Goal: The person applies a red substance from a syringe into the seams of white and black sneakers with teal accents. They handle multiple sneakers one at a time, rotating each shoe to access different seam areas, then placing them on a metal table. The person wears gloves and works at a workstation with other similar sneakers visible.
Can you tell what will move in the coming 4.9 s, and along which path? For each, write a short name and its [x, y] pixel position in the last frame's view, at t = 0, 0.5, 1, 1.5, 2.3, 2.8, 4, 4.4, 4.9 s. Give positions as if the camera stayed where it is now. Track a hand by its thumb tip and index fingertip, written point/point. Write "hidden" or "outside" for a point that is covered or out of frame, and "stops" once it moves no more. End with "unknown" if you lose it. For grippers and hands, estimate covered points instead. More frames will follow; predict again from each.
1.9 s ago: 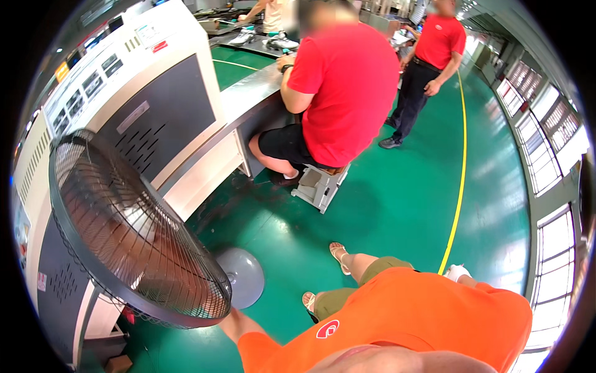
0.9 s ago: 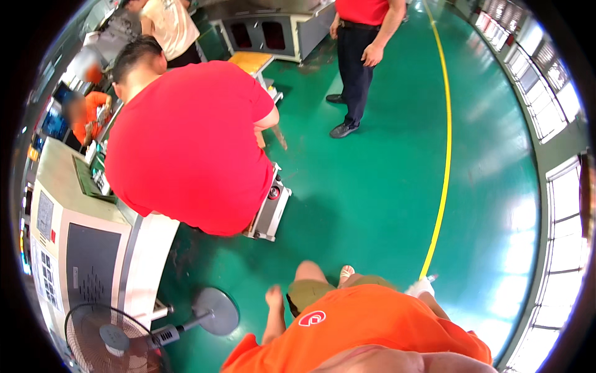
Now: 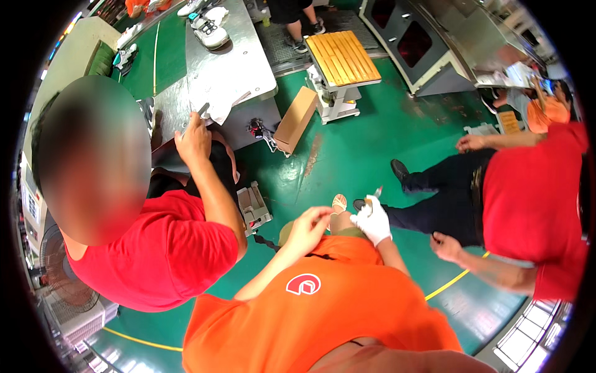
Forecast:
syringe with red tip: [374, 198] [367, 94] [369, 67] [333, 27] outside [236, 22] [237, 3] [225, 11] [244, 4]
left hand: [328, 218]/[330, 211] [313, 109]/[314, 107] [272, 68]/[265, 60] [276, 68]/[273, 66] [268, 69]/[259, 68] [276, 79]/[263, 77] [206, 6]/[200, 1] outside/[190, 5] [194, 2]/[184, 10]
right hand: [352, 218]/[366, 199] [360, 118]/[363, 100] [364, 81]/[365, 70] [332, 44]/[328, 26] [260, 17]/[247, 3] [246, 33]/[230, 22] [247, 16]/[237, 3] [235, 20]/[222, 13] [256, 15]/[243, 5]

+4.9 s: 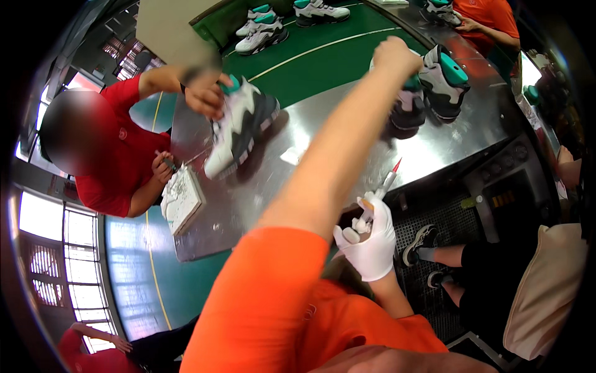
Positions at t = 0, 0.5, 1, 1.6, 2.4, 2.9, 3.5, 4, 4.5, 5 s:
syringe with red tip: [382, 191] [357, 138] [354, 168] [360, 169] [326, 181] [325, 183] [329, 187] [319, 191] [315, 189] [313, 144]
white and black sneaker: [404, 98] [243, 154] [255, 226] [253, 225] [251, 223] [251, 224] [252, 225] [252, 228] [254, 229] [251, 222]
left hand: [413, 66]/[394, 54] [217, 207]/[235, 197] [232, 266]/[242, 263] [228, 256]/[230, 253] [224, 251]/[225, 247] [221, 251]/[227, 246] [221, 250]/[226, 247] [224, 254]/[224, 245] [223, 255]/[223, 248] [227, 247]/[225, 243]
right hand: [338, 227]/[365, 195] [340, 175]/[350, 135] [355, 211]/[356, 167] [372, 209]/[362, 168] [378, 151]/[345, 165] [366, 150]/[336, 156] [368, 156]/[339, 154] [348, 156]/[327, 171] [324, 160]/[327, 189] [336, 134]/[326, 137]

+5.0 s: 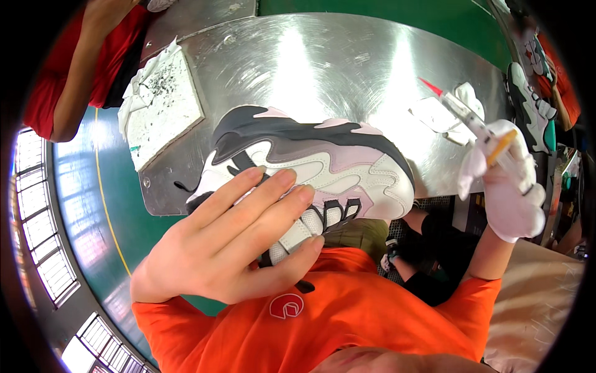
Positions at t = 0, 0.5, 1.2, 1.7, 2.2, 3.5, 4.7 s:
syringe with red tip: [475, 126] [496, 117] [457, 183] [445, 179] [448, 187] [444, 209] [431, 238]
left hand: [287, 237]/[298, 239] [282, 238]/[299, 238] [282, 242]/[295, 236] [285, 244]/[295, 239] [280, 246]/[290, 241] [274, 250]/[294, 241] [270, 249]/[306, 235]
right hand: [542, 184]/[483, 124] [502, 201]/[500, 126] [537, 238]/[482, 176] [534, 251]/[462, 166] [529, 246]/[461, 197] [492, 266]/[442, 209] [421, 316]/[427, 230]

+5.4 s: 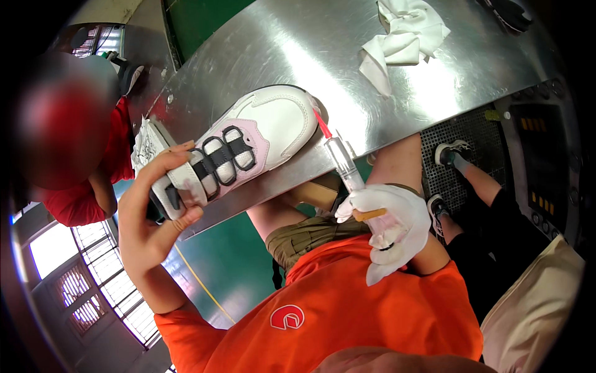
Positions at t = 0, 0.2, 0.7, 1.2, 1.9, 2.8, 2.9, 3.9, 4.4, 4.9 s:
syringe with red tip: [348, 173] [346, 176] [345, 177] [230, 117] [206, 116] [423, 13] [428, 27] [399, 93] stops
white and black sneaker: [240, 145] [238, 143] [232, 153] [184, 195] [224, 172] [184, 104] [177, 98] [223, 84] outside outside
left hand: [199, 214]/[181, 158] [193, 210]/[177, 149] [256, 128]/[270, 75] [118, 182]/[113, 92] [147, 161]/[156, 117] [99, 97]/[108, 81] [93, 97]/[104, 83] [216, 114]/[189, 83] outside outside
right hand: [356, 274]/[361, 215] [352, 264]/[353, 224] [350, 259]/[344, 200] [348, 269]/[273, 108] [401, 80]/[220, 83] [416, 98]/[421, 14] [418, 108]/[426, 27] [378, 163]/[394, 90] [384, 165]/[390, 90] [371, 179]/[385, 100]

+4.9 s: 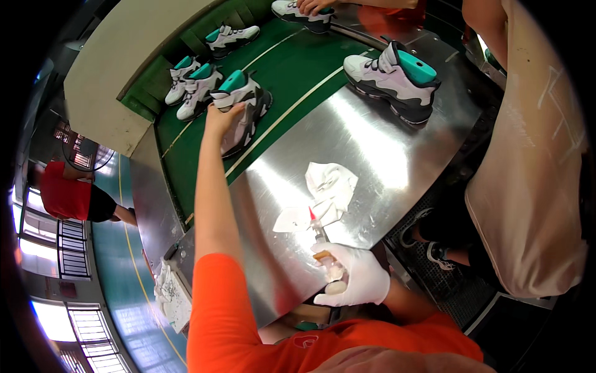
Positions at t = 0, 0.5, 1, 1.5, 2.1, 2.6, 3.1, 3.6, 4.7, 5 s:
syringe with red tip: [322, 244] [321, 265] [317, 248] [319, 242] [317, 244] [322, 243] [326, 241] [339, 240] [345, 253] [333, 298]
white and black sneaker: [242, 110] [238, 116] [240, 109] [314, 76] [338, 56] [331, 63] stops
white and black sneaker: [393, 82] [393, 82] [393, 82] [393, 82] [393, 82] [403, 87] [333, 117] [255, 303] [262, 311] [265, 310]
left hand: [242, 109]/[220, 101] [429, 48]/[386, 26] [241, 100]/[217, 95] [325, 68]/[302, 62] [346, 56]/[318, 46] [420, 52]/[379, 35] [312, 107]/[299, 86] [252, 355]/[254, 351] [251, 344]/[246, 345] [252, 346]/[249, 347]
right hand: [317, 301]/[316, 252] [310, 294]/[311, 252] [312, 297]/[311, 252] [311, 295]/[311, 252] [307, 296]/[310, 255] [311, 287]/[311, 251] [316, 278]/[322, 239] [344, 281]/[336, 233] [360, 279]/[354, 244] [432, 334]/[338, 303]

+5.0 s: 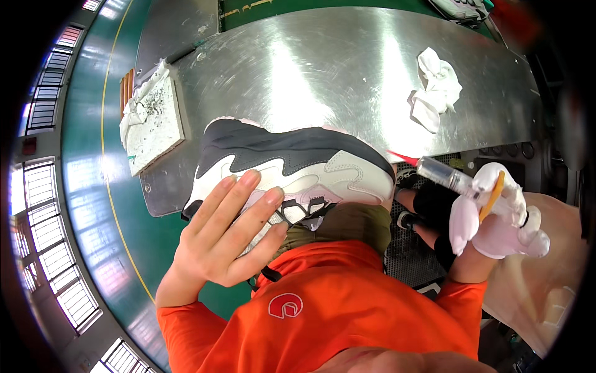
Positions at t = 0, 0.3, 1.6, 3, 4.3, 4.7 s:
syringe with red tip: [456, 182] [434, 179] [433, 193] [442, 220] [387, 189] [371, 184]
white and black sneaker: [291, 173] [291, 171] [287, 177] [277, 167] [289, 137] [282, 127]
left hand: [270, 222]/[273, 221] [269, 222]/[273, 221] [273, 228]/[271, 222] [278, 232]/[278, 223] [261, 187]/[267, 127] [264, 160]/[263, 94]
right hand: [544, 248]/[479, 186] [539, 260]/[469, 193] [526, 257]/[496, 219] [489, 276]/[436, 213] [364, 286]/[389, 209] [351, 267]/[378, 203]

